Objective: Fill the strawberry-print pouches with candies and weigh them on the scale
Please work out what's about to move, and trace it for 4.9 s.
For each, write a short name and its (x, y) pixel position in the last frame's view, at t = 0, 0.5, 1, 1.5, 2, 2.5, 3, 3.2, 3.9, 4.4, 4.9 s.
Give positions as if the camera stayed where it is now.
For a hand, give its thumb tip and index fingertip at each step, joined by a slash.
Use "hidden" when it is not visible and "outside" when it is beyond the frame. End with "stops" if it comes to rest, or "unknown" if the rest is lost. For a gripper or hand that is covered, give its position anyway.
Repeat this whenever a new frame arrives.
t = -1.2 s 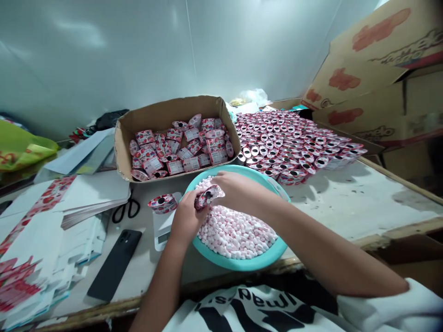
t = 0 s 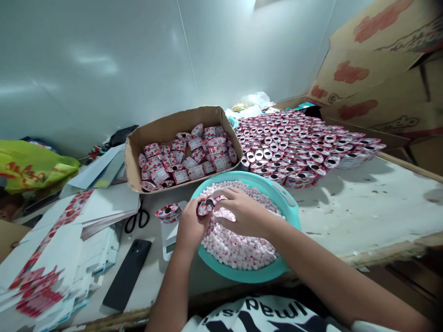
strawberry-print pouch: (206, 207) (206, 206) (208, 206) (208, 206) (208, 206) (208, 206) (208, 205) (208, 206) (167, 226) (170, 221) (173, 221)
left hand: (209, 210)/(207, 199) (208, 213)/(207, 200) (208, 213)/(207, 201) (207, 213)/(208, 201) (207, 213)/(207, 201) (207, 213)/(207, 201) (207, 213)/(207, 201) (209, 212)/(207, 201) (171, 231)/(164, 221) (176, 227)/(158, 213) (157, 236)/(134, 212)
right hand: (218, 219)/(216, 215) (215, 222)/(217, 223) (217, 218)/(230, 224) (218, 220)/(227, 224) (223, 228)/(225, 223) (225, 235)/(225, 222) (226, 235)/(224, 224) (226, 236)/(223, 225) (221, 237)/(221, 226) (221, 235)/(224, 225) (219, 231)/(223, 228)

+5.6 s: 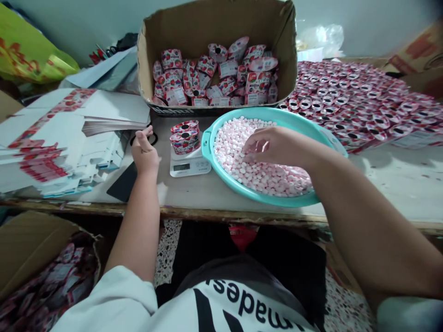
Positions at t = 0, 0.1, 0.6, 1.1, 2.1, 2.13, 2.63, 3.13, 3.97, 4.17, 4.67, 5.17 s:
left hand: (135, 131)/(151, 127) (133, 131)/(150, 128) (105, 95)/(138, 96) (169, 114)/(144, 91) (174, 123)/(173, 118) (174, 124)/(174, 120) (174, 127)/(175, 126) (174, 127)/(175, 126) (173, 128)/(174, 127) (173, 130)/(174, 129) (164, 129)/(165, 129) (147, 155)/(141, 147)
right hand: (244, 159)/(245, 154) (245, 159)/(246, 154) (251, 159)/(245, 158) (226, 116)/(226, 120) (184, 107)/(187, 107) (182, 107)/(186, 107) (179, 117)/(178, 117) (181, 120)/(181, 122) (203, 110)/(196, 116) (204, 118)/(195, 121) (198, 131)/(199, 132) (200, 128)/(201, 131)

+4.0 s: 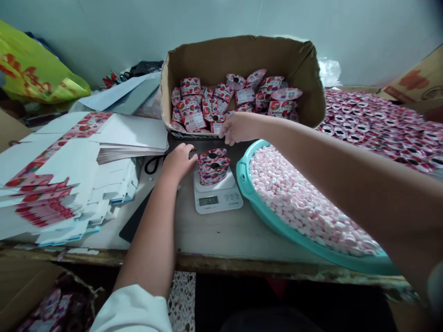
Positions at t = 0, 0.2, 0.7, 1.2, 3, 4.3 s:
left hand: (197, 155)/(196, 152) (197, 157)/(196, 155) (187, 155)/(186, 154) (165, 183)/(157, 174) (186, 152)/(187, 150) (184, 154)/(186, 144)
right hand: (233, 138)/(224, 144) (234, 146)/(220, 148) (224, 158)/(223, 159) (225, 155)/(226, 158) (276, 169)/(268, 168) (215, 159)/(212, 161)

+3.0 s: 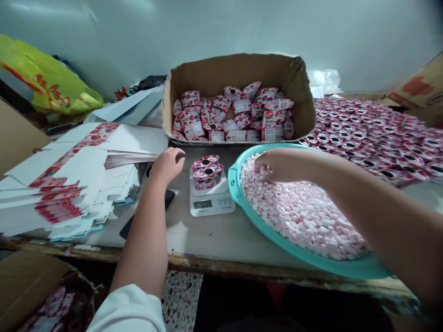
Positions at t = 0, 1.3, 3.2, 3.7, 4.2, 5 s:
right hand: (265, 175)/(257, 174) (206, 165)/(203, 167) (206, 157)/(193, 152) (260, 180)/(246, 172) (256, 170)/(255, 172) (206, 160)/(204, 162)

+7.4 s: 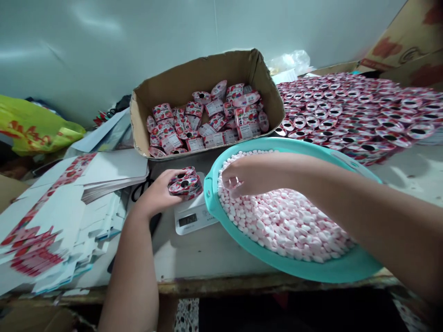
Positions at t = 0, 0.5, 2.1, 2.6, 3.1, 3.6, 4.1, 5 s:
strawberry-print pouch: (186, 187) (186, 188) (186, 188) (186, 188) (186, 188) (186, 188) (186, 188) (187, 174)
strawberry-print pouch: (182, 177) (184, 173) (150, 170) (154, 167) (164, 171) (162, 172) (164, 178) hidden
left hand: (186, 196)/(187, 172) (176, 170)/(175, 168) (137, 169)/(138, 177) (142, 169)/(144, 175) (151, 169)/(152, 175) (151, 169)/(152, 175) (156, 175)/(157, 181) (189, 187)/(184, 176)

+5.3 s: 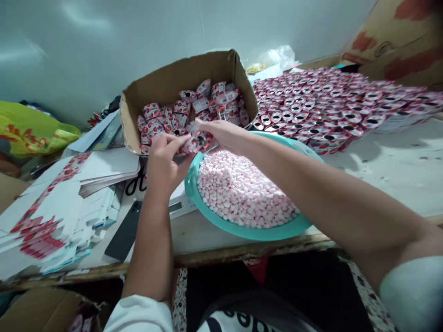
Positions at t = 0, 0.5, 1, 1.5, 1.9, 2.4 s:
strawberry-print pouch: (197, 143) (198, 152) (193, 147) (197, 150) stops
left hand: (192, 156)/(189, 139) (201, 164)/(194, 142) (202, 163)/(187, 139) (203, 166)/(194, 147) stops
right hand: (192, 122)/(192, 136) (192, 141)/(193, 141) (192, 142)/(186, 128) (198, 147)/(202, 143) (196, 149)/(203, 147) (195, 147)/(201, 149)

